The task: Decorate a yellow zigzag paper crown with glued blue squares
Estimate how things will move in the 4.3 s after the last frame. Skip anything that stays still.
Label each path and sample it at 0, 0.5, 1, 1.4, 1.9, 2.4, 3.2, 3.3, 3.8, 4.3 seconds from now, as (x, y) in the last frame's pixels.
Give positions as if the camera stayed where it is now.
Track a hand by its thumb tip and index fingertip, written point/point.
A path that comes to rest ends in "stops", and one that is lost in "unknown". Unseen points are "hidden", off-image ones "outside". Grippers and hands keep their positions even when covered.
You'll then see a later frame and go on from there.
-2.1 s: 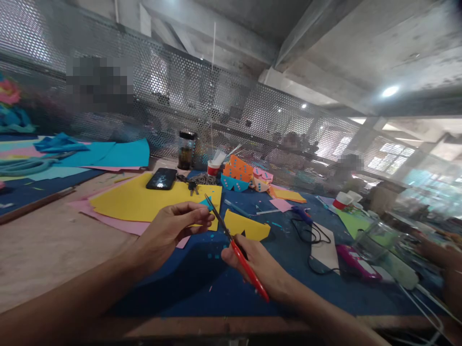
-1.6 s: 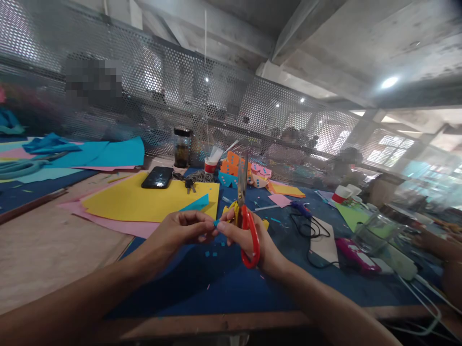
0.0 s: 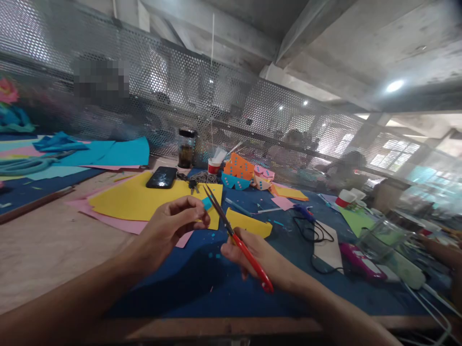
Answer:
red and yellow handled scissors: (234, 236) (231, 245) (232, 247) (232, 246) (232, 247) (232, 247) (233, 247) (234, 247) (245, 216) (236, 213)
small blue paper square: (208, 213) (207, 214) (211, 217) (212, 217) (212, 218) (212, 218) (213, 218) (213, 217) (218, 225) (218, 230)
left hand: (208, 209)/(202, 215) (210, 210)/(202, 215) (212, 212)/(207, 220) (213, 212)/(207, 221) (215, 213)/(207, 220) (215, 213)/(207, 220) (215, 213)/(207, 223) (215, 214)/(207, 224) (222, 224)/(215, 229) (225, 231)/(218, 236)
right hand: (219, 248)/(232, 255) (217, 259)/(234, 263) (217, 256)/(235, 262) (218, 255)/(235, 262) (220, 255)/(235, 262) (220, 255)/(236, 261) (222, 255)/(238, 263) (222, 255)/(238, 264) (225, 227)/(235, 235) (212, 231)/(227, 224)

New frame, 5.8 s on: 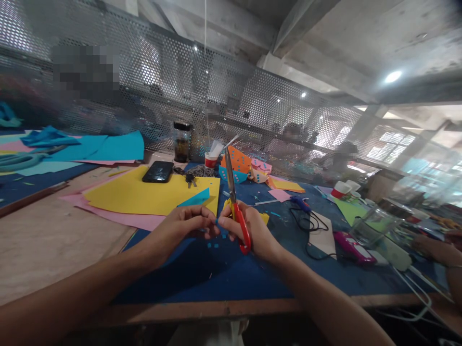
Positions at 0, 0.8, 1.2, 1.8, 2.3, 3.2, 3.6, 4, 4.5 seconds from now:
red and yellow handled scissors: (235, 204) (229, 221) (222, 228) (220, 229) (221, 229) (237, 212) (274, 199) (271, 200) (269, 202)
small blue paper square: (217, 221) (206, 207) (198, 195) (198, 195) (198, 195) (205, 205) hidden hidden hidden
left hand: (218, 219)/(215, 226) (209, 205)/(203, 211) (199, 195)/(194, 200) (199, 195)/(194, 201) (200, 195)/(194, 202) (208, 202)/(201, 207) (206, 220)/(207, 219) (208, 231)/(208, 229) (207, 243)/(211, 245)
right hand: (213, 220)/(223, 218) (213, 231)/(228, 234) (205, 237)/(224, 247) (203, 234)/(221, 245) (204, 235)/(223, 245) (222, 219)/(240, 231) (264, 198)/(276, 209) (264, 201)/(275, 208) (263, 202)/(273, 210)

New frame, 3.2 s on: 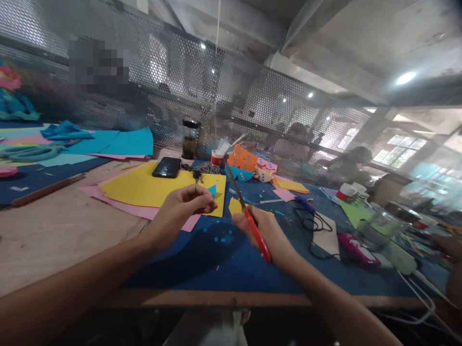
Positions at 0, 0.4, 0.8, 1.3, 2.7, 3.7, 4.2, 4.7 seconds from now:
red and yellow handled scissors: (245, 209) (280, 197) (277, 199) (274, 201) (248, 205) (246, 197) (239, 220) (237, 220)
small blue paper square: hidden hidden hidden (220, 236) (232, 214) (235, 212) (220, 191) (217, 189)
left hand: (217, 198)/(211, 202) (213, 215)/(215, 214) (215, 226)/(215, 224) (214, 237)/(218, 240) (236, 213)/(225, 210) (238, 214)/(233, 220) (223, 191)/(218, 198) (219, 187)/(214, 189)
right hand: (231, 214)/(247, 227) (270, 196)/(281, 207) (270, 199)/(280, 207) (269, 200)/(278, 208) (239, 216)/(246, 212) (231, 208)/(241, 208) (226, 227)/(245, 225) (224, 228)/(242, 225)

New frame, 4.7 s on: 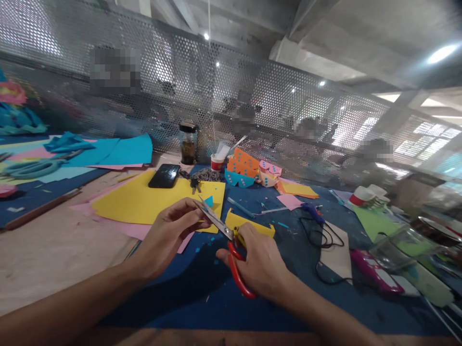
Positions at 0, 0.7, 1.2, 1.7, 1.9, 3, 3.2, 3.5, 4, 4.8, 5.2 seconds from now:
red and yellow handled scissors: (232, 241) (232, 241) (232, 241) (235, 237) (236, 237) (231, 243) (231, 243) (231, 242) (232, 243) (266, 193) (264, 198)
small blue paper square: (205, 213) (206, 213) (206, 213) (208, 212) (208, 211) (203, 212) (204, 212) (203, 211) (206, 211) (213, 222) (218, 230)
left hand: (207, 212)/(203, 212) (209, 211)/(205, 213) (209, 212)/(205, 214) (210, 212)/(205, 216) (209, 212)/(205, 215) (208, 212)/(205, 214) (209, 212)/(205, 214) (210, 212)/(204, 216) (209, 212)/(204, 217) (216, 223)/(212, 226) (221, 229)/(216, 235)
right hand: (217, 251)/(238, 246) (218, 251)/(237, 244) (221, 248)/(238, 244) (222, 245)/(241, 249) (222, 244)/(241, 247) (217, 253)/(237, 248) (217, 252)/(237, 248) (218, 251)/(237, 247) (220, 250)/(239, 249) (260, 198)/(267, 198) (256, 199)/(256, 193)

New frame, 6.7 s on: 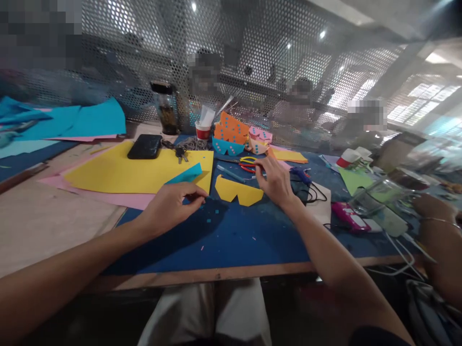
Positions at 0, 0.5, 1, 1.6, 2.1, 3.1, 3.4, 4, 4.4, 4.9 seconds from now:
yellow zigzag paper crown: (238, 192) (238, 192) (238, 192) (238, 192) (238, 192) (240, 193) (238, 191) (221, 176) (210, 177) (210, 177)
blue hot glue gun: (301, 175) (301, 175) (301, 175) (301, 175) (303, 168) (312, 141) (284, 149) (275, 159) (252, 179) (242, 187)
left hand: (205, 200)/(209, 200) (208, 201)/(206, 204) (206, 198)/(206, 196) (198, 192)/(197, 189) (202, 192)/(202, 189) (225, 187)/(225, 178) (225, 184)/(223, 182) (207, 173)/(202, 174) (199, 171)/(195, 173) (197, 170)/(194, 173)
right hand: (259, 167)/(253, 166) (257, 168)/(251, 168) (283, 157)/(279, 155) (311, 163)/(309, 161) unknown

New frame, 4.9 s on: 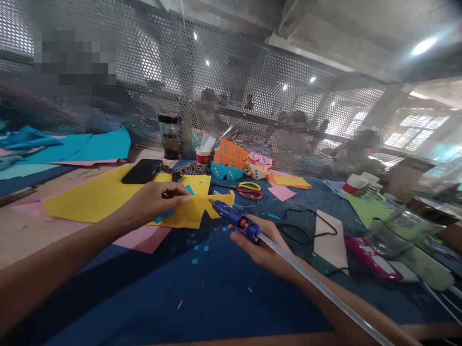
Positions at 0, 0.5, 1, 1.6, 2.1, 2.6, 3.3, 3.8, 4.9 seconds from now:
right hand: (231, 236)/(231, 233) (232, 236)/(231, 231) (231, 236)/(232, 232) (232, 235)/(234, 234) (233, 236)/(234, 231) (233, 236)/(240, 238) (233, 236)/(245, 240) (233, 236)/(245, 239) (234, 236)/(250, 239)

